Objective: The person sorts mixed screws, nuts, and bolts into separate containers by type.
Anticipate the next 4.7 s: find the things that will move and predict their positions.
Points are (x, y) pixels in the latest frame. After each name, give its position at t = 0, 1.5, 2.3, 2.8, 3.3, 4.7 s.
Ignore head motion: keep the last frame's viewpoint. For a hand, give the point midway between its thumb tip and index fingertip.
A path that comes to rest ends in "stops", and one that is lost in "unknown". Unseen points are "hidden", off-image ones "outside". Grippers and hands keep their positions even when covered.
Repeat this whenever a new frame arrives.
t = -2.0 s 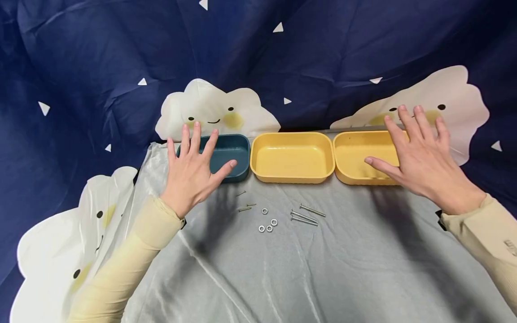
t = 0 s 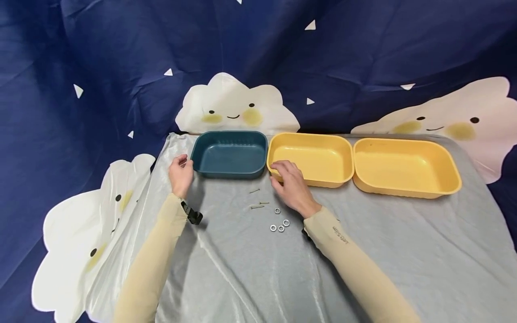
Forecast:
right hand: (276, 172) (268, 173) (263, 192) (262, 191) (263, 191) (266, 197)

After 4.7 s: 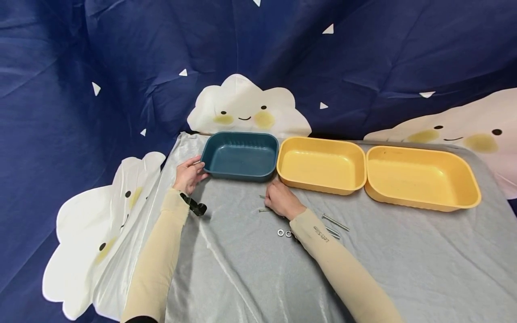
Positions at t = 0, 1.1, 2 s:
small thin screw: (263, 197) (261, 176) (260, 161)
right hand: (275, 201) (271, 179) (271, 165)

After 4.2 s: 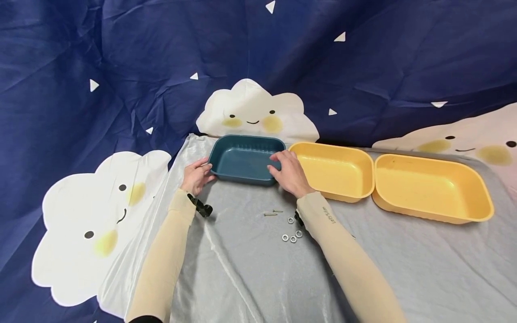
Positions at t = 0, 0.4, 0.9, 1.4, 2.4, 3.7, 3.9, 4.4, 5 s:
right hand: (275, 163) (274, 162) (279, 171) (275, 197) (274, 214) (275, 215) (275, 216) (275, 215) (274, 210)

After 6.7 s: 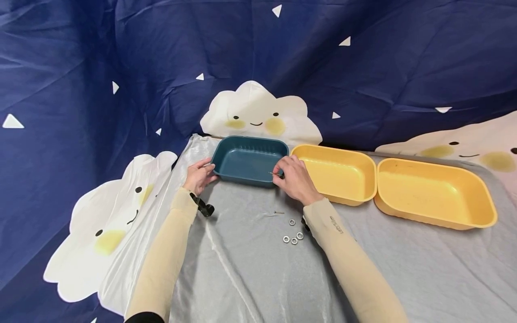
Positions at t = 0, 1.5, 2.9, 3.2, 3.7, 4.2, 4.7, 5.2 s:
right hand: (281, 175) (276, 166) (284, 177) (283, 189) (281, 203) (282, 210) stops

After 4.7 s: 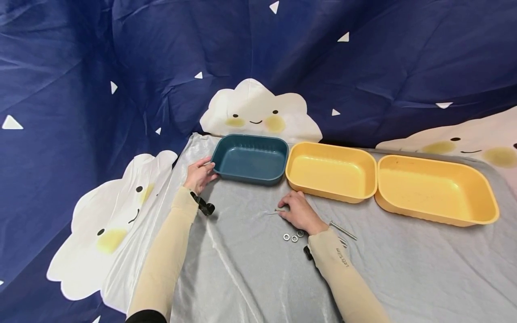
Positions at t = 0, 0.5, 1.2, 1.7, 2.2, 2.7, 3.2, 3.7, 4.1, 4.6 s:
short brass screw: (279, 210) (278, 210) (278, 212) (278, 212) (275, 206) (273, 193) (272, 180) (270, 169) (270, 165) (267, 164)
right hand: (285, 211) (284, 212) (287, 214) (287, 214) (283, 208) (281, 194) (281, 181) (279, 171) (277, 167) (274, 167)

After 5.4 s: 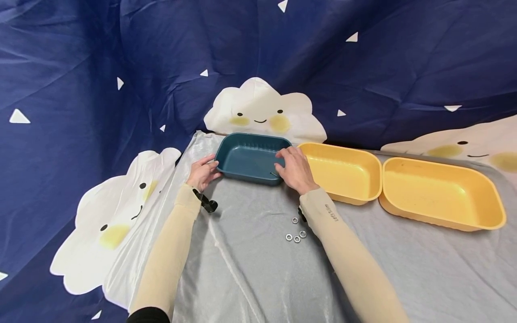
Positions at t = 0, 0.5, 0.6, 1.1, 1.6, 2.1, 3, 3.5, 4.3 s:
left hand: (223, 159) (224, 159) (224, 159) (223, 159) (223, 159) (224, 159) (280, 167) (302, 181) (305, 183)
right hand: (282, 161) (288, 157) (289, 157) (296, 160) (303, 181) (303, 205) (324, 208) (310, 214) (302, 222)

